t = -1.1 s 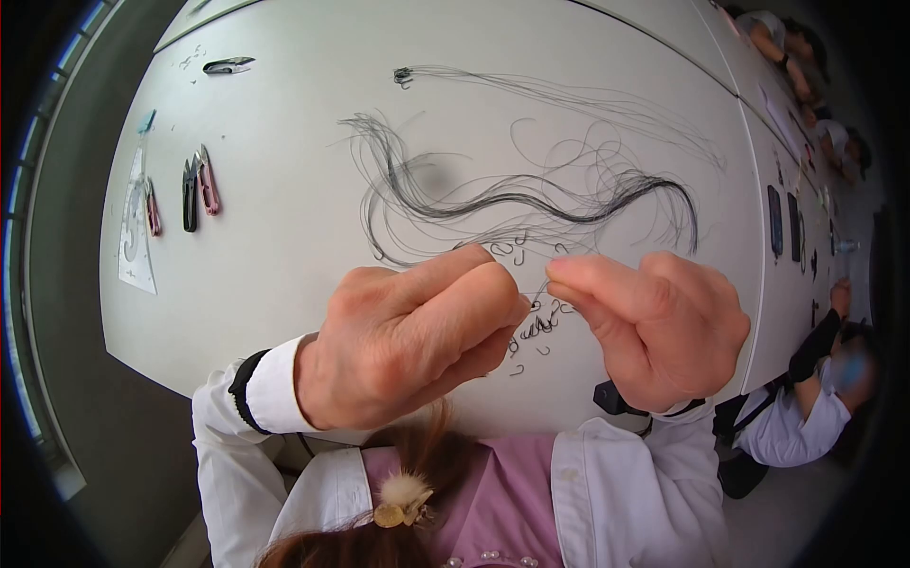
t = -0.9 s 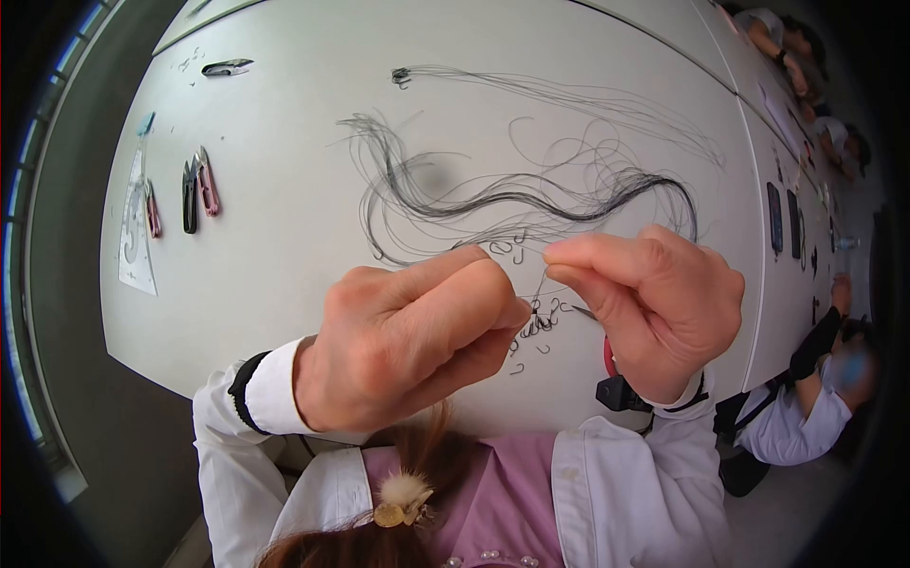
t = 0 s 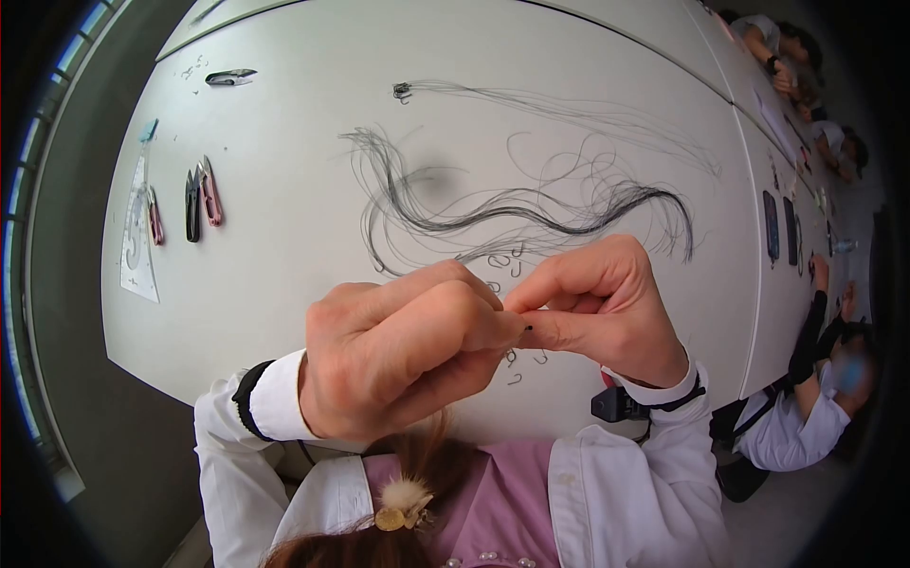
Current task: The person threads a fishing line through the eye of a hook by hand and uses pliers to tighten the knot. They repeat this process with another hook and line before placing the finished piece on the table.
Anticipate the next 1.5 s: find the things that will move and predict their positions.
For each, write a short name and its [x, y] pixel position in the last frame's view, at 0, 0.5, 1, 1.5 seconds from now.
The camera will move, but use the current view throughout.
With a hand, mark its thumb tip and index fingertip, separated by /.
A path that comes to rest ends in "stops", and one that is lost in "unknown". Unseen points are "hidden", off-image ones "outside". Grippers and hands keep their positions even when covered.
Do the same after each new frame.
small black fishing hook: [525, 328] [503, 287] [523, 316] [526, 328]
left hand: [483, 331]/[498, 334] [460, 300]/[466, 302] [480, 323]/[481, 323] [484, 333]/[487, 336]
right hand: [508, 331]/[502, 323] [523, 335]/[509, 321] [573, 333]/[558, 296] [551, 292]/[548, 279]

